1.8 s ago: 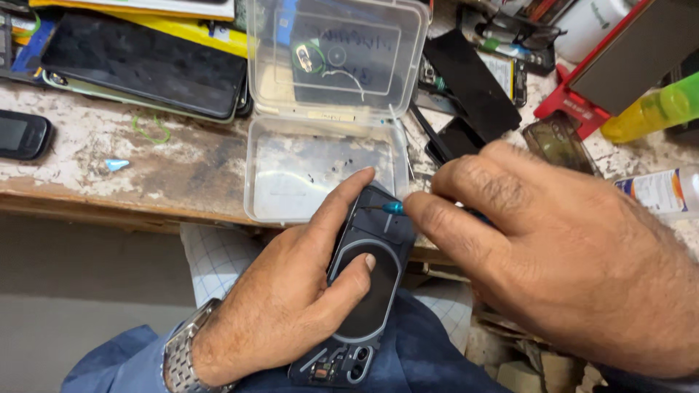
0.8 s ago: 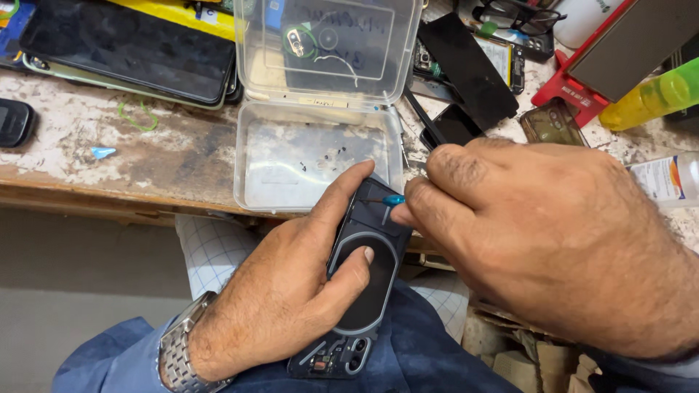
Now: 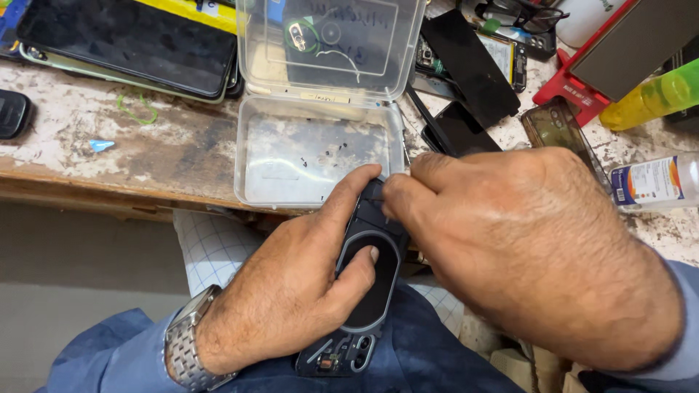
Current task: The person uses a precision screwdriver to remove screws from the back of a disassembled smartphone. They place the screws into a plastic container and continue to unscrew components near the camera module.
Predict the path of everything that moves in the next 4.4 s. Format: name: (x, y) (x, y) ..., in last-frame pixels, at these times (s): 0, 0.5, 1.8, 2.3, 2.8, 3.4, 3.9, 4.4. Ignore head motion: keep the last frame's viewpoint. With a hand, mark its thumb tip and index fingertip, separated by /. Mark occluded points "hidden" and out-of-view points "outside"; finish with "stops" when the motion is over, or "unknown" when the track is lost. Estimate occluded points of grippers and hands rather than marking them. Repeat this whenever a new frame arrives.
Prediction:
dark disassembled smartphone: (360, 277) (351, 239) (362, 226) (360, 213) (343, 226) (337, 230) (337, 230) (344, 232)
teal precision screwdriver: (456, 179) (496, 168) (422, 122) (439, 148) (416, 164) (403, 161) (394, 166) (395, 164)
left hand: (370, 258)/(366, 157) (344, 217)/(312, 104) (345, 226)/(352, 214) (350, 221)/(354, 201) (347, 207)/(356, 182) (343, 208)/(355, 186) (345, 209)/(351, 189) (353, 215)/(351, 202)
right hand: (408, 230)/(404, 191) (466, 191)/(469, 154) (403, 144)/(406, 103) (405, 179)/(422, 124) (383, 189)/(399, 137) (385, 185)/(389, 139) (376, 188)/(380, 144) (377, 189)/(382, 151)

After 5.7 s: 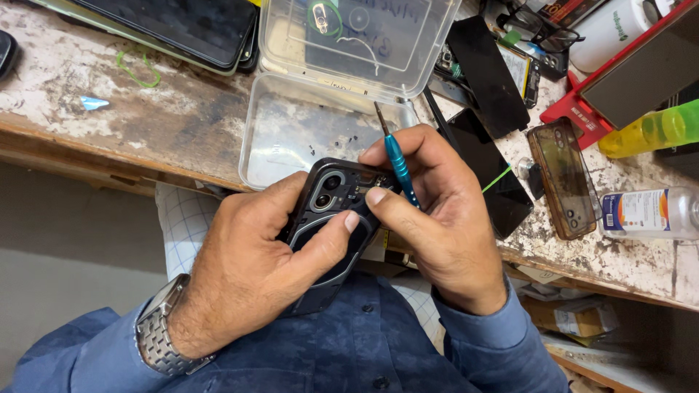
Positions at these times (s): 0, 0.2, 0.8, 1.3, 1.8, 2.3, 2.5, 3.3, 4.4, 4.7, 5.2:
dark disassembled smartphone: (333, 236) (334, 237) (326, 245) (335, 245) (340, 245) (340, 251) (343, 249) (340, 248) (339, 249) (348, 245) (352, 247)
teal precision screwdriver: (399, 164) (396, 163) (397, 177) (409, 178) (448, 197) (425, 212) (411, 213) (406, 209) (397, 224) (459, 226) (422, 236)
left hand: (347, 223)/(344, 208) (349, 225)/(343, 210) (345, 233)/(343, 205) (302, 211)/(342, 197) (312, 228)/(349, 211) (312, 243)/(317, 203) (319, 254)/(320, 212) (303, 256)/(329, 219) (321, 260)/(339, 216) (307, 255)/(325, 213) (312, 259)/(331, 211)
right hand: (373, 198)/(375, 160) (373, 196)/(373, 159) (381, 203)/(383, 160) (394, 200)/(395, 162) (412, 205)/(414, 186) (400, 217)/(396, 191) (390, 217)/(386, 186) (397, 215)/(381, 189) (394, 237)/(376, 212) (436, 231)/(425, 207) (404, 243)/(406, 221)

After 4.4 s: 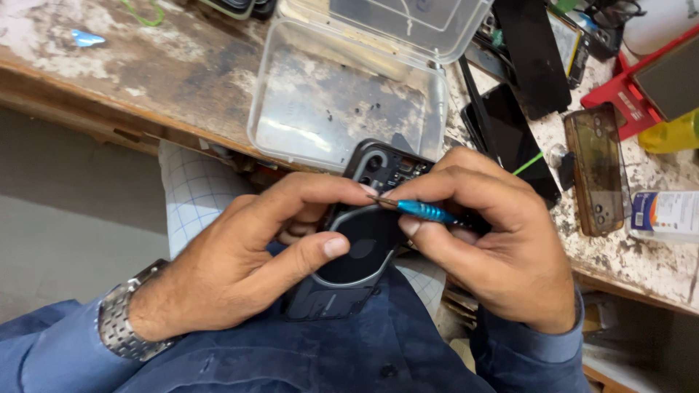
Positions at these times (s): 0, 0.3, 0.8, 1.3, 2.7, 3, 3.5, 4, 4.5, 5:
dark disassembled smartphone: (358, 231) (368, 228) (372, 231) (368, 229) (350, 197) (362, 205) (354, 211) (344, 212) (345, 241) (344, 241)
teal precision screwdriver: (426, 211) (494, 220) (450, 226) (438, 232) (480, 219) (462, 205) (480, 184) (490, 158) (417, 177) (423, 189)
left hand: (338, 243)/(363, 196) (323, 235)/(345, 190) (328, 239)/(353, 189) (325, 232)/(349, 170) (341, 286)/(313, 107) (342, 295)/(319, 111) (334, 272)/(309, 103) (327, 281)/(303, 102) (364, 324)/(359, 159) (341, 238)/(353, 167)
right hand: (420, 225)/(404, 195) (467, 223)/(459, 195) (429, 232)/(434, 208) (416, 243)/(421, 217) (446, 223)/(449, 205) (466, 230)/(471, 178) (433, 198)/(451, 160) (441, 194)/(460, 144) (379, 238)/(393, 207) (387, 229)/(402, 219)

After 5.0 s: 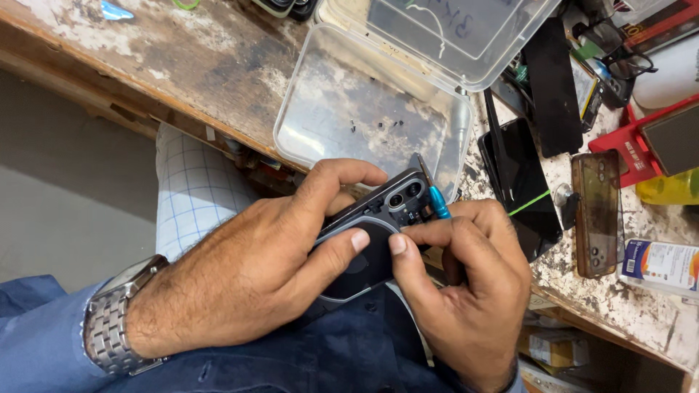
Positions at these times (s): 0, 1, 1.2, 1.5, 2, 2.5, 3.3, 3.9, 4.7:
dark disassembled smartphone: (355, 247) (346, 260) (350, 262) (360, 251) (367, 267) (397, 249) (354, 222) (298, 202) (272, 202)
teal precision screwdriver: (438, 203) (430, 208) (432, 208) (423, 201) (500, 202) (479, 166) (501, 179) (537, 149) (410, 118)
left hand: (357, 244)/(372, 173) (363, 214)/(369, 208) (355, 208)/(370, 189) (383, 284)/(374, 167) (342, 227)/(364, 192) (412, 306)/(379, 142) (369, 318)/(342, 96) (315, 292)/(258, 87) (295, 294)/(229, 56)
right hand: (396, 239)/(413, 231) (393, 251)/(405, 231) (416, 245)/(408, 230) (434, 251)/(400, 224) (389, 262)/(464, 192) (388, 249)/(447, 171) (474, 212)/(488, 169) (486, 154)/(510, 112) (395, 136)/(387, 115)

